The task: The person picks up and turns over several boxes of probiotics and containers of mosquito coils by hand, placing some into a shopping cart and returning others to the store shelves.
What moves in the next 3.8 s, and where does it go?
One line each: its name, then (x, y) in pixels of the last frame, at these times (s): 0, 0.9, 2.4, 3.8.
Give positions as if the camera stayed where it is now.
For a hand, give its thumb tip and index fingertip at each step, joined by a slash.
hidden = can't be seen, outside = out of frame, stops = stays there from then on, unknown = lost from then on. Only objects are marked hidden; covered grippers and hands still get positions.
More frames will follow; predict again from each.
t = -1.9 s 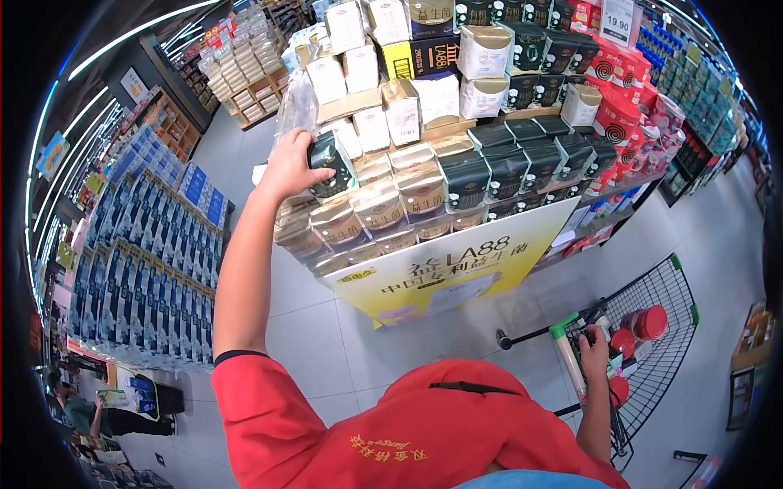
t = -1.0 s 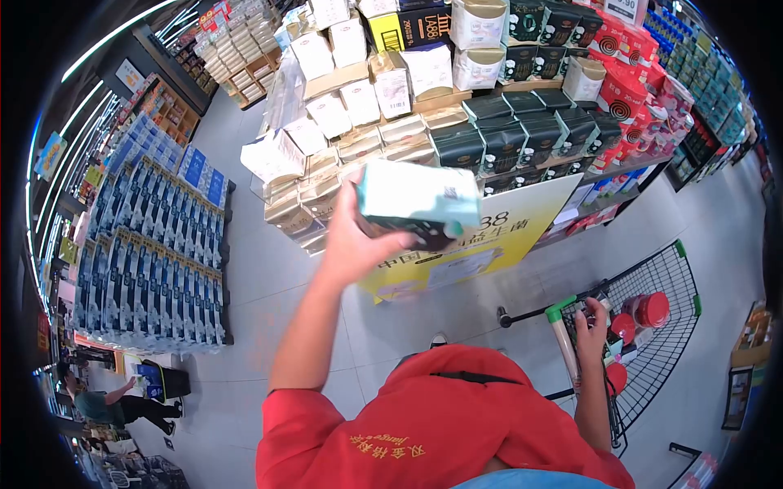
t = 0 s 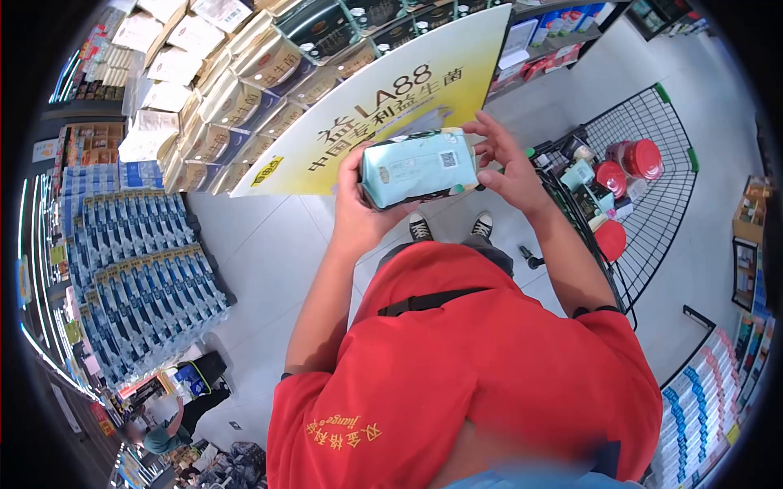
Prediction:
dark green and mint pack: (418, 170) (460, 169) (630, 172) (601, 203)
wire shopping cart with green corners: (621, 193) (621, 193) (634, 208) (622, 196)
left hand: (419, 205)/(375, 145) (450, 201)/(418, 132) (534, 246)/(550, 223) (536, 239)/(551, 217)
right hand: (477, 173)/(477, 112) (489, 204)/(499, 139) (649, 186)/(634, 180) (599, 198)/(610, 204)

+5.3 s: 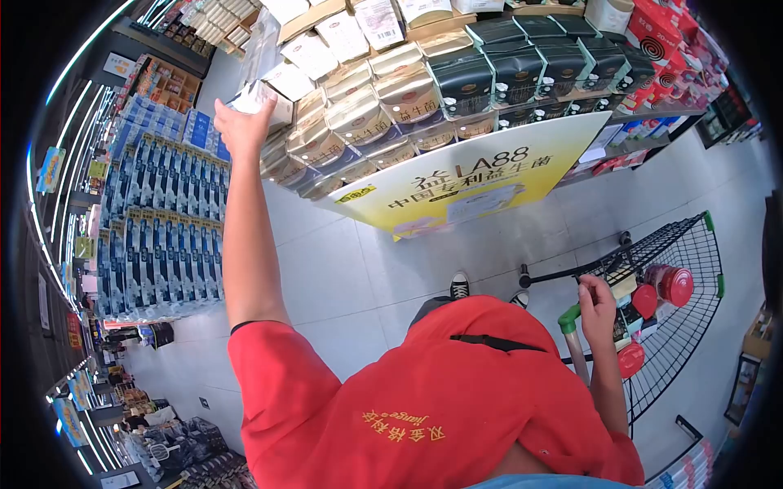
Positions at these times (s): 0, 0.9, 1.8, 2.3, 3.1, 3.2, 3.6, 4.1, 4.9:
white, gold and purple pack: (261, 108) (534, 213) (592, 247) (636, 291) (625, 325) (626, 319) (690, 303) stops
wire shopping cart with green corners: (646, 312) (642, 319) (642, 319) (642, 319) (651, 319) (659, 315) (663, 311) (668, 316) (684, 322)
left hand: (273, 97)/(215, 101) (533, 194)/(534, 168) (573, 205)/(598, 212) (631, 286)/(633, 265) (587, 340)/(602, 334) (592, 343)/(606, 337) (602, 326)/(615, 318) (616, 313)/(626, 307) (642, 353)/(637, 339)
right hand: (582, 289)/(582, 280) (587, 232)/(541, 220) (577, 296)/(625, 265) (624, 324)/(656, 307) (639, 325)/(632, 330) (637, 328)/(632, 336) (651, 350)/(654, 346) (628, 421)/(619, 425) (639, 423)/(639, 423)

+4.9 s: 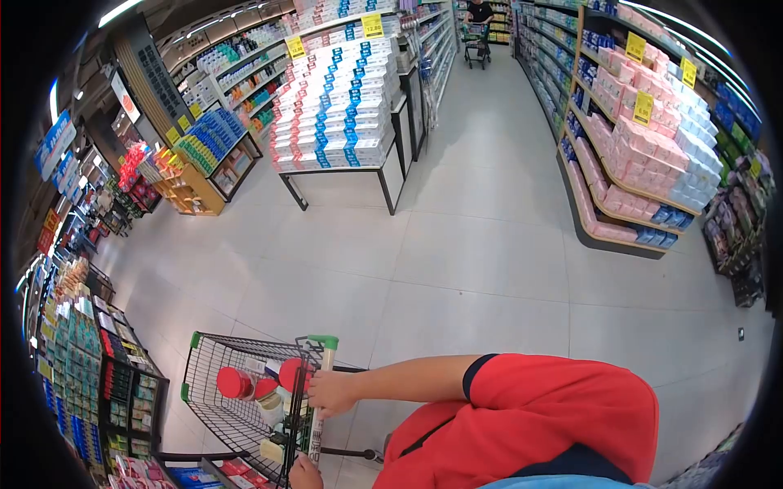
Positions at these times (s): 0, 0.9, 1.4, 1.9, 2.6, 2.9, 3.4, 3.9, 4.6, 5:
wire shopping cart with green corners: (257, 397) (235, 354) (223, 333) (226, 327) (238, 315) (224, 306) (214, 305) (210, 310) (218, 340) (226, 355)
left hand: (307, 458)/(309, 465) (252, 412)/(264, 430) (233, 368)/(246, 394) (236, 334)/(245, 355) (258, 316)/(263, 332) (229, 309)/(233, 325) (213, 312)/(218, 324) (220, 295)/(229, 310) (236, 264)/(238, 274) (235, 260)/(239, 268)
right hand: (321, 417)/(322, 405) (270, 369)/(285, 365) (250, 328)/(262, 326) (249, 292)/(257, 290) (270, 281)/(277, 281) (244, 275)/(252, 274) (230, 277)/(238, 276) (229, 260)/(234, 258) (219, 253)/(215, 248) (225, 266)/(218, 258)

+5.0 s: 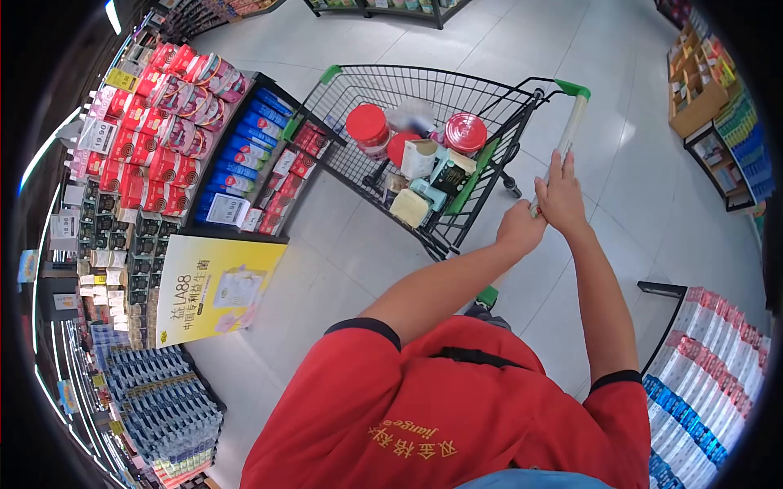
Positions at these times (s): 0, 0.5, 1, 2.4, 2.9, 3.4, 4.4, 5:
wire shopping cart with green corners: (414, 147) (372, 171) (327, 198) (288, 211) (299, 187) (306, 169) (278, 167) (270, 158)
left hand: (547, 213)/(532, 217) (513, 187)/(502, 193) (446, 181)/(440, 192) (380, 151)/(377, 161) (379, 128)/(379, 145) (378, 125)/(377, 139) (352, 137)/(351, 151) (345, 132)/(335, 145)
right hand: (538, 180)/(559, 153) (498, 159)/(505, 128) (426, 162)/(428, 130) (350, 144)/(341, 121) (358, 133)/(346, 109) unknown

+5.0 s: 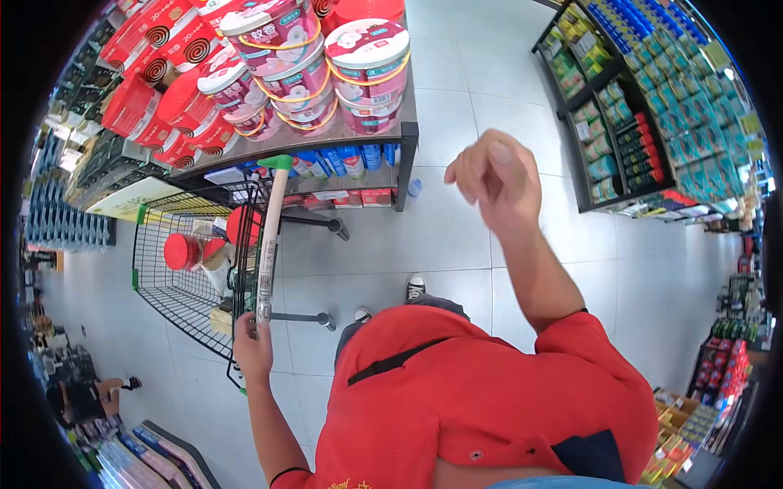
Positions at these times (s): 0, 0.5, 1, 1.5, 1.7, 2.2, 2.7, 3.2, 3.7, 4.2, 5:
wire shopping cart with green corners: (208, 263) (198, 253) (186, 251) (186, 251) (186, 251) (186, 251) (186, 251) (180, 254) (183, 252) (178, 252) (185, 265)
pink mosquito coil tub with yellow handle: (368, 65) (364, 60) (382, 66) (397, 136) (410, 157) (389, 183) (385, 96) (378, 60) (378, 63) (382, 62) (420, 61)
left hand: (267, 325)/(256, 319) (273, 295)/(266, 285) (329, 191)/(325, 172) (343, 151)/(353, 129) (353, 164)/(331, 138) (348, 200)/(317, 164) (307, 236)/(288, 211) (267, 292)/(254, 289) (267, 287)/(258, 286) (264, 284)/(255, 284) (248, 323)/(253, 334)
right hand: (514, 144)/(489, 177) (348, 79)/(377, 18) (367, 75)/(387, 18) (427, 113)/(424, 82) (466, 150)/(431, 130) (428, 171)/(381, 146) (381, 90)/(398, 36) (341, 66)/(348, 27) (335, 62)/(360, 25) (335, 65)/(356, 29) (276, 218)/(269, 216)

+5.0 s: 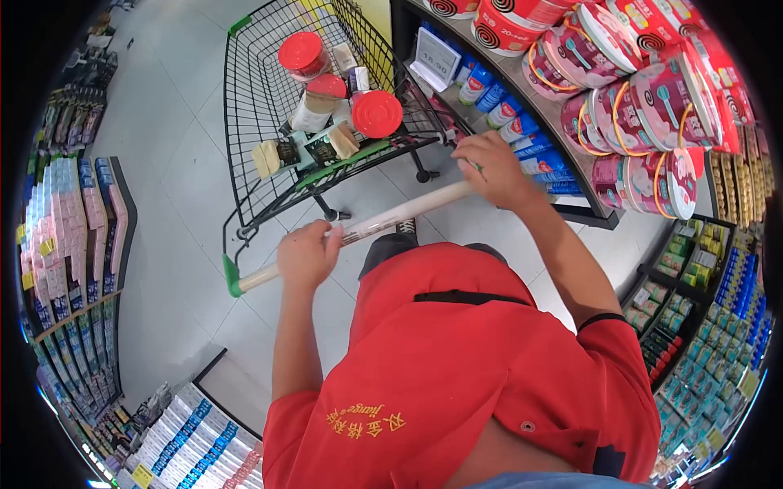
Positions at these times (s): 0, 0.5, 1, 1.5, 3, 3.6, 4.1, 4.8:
wire shopping cart with green corners: (318, 104) (342, 116) (339, 148) (329, 200) (329, 225) stops
red mosquito coil tub: (376, 115) (376, 115) (376, 115) (376, 115) (344, 236) (427, 234) (501, 207) (633, 219)
left hand: (336, 226)/(329, 235) (325, 227)/(324, 221) (288, 283)/(265, 267) (283, 326)/(254, 313) (340, 337)/(311, 340) (405, 291)/(402, 247) (485, 245)/(497, 211) (630, 250)/(627, 192)
right hand: (465, 167)/(459, 156) (425, 207)/(437, 201) (414, 309)/(393, 283) (401, 360)/(376, 343) (342, 240)/(315, 213) (432, 204)/(408, 202) (540, 164)/(503, 168) (660, 291)/(705, 236)

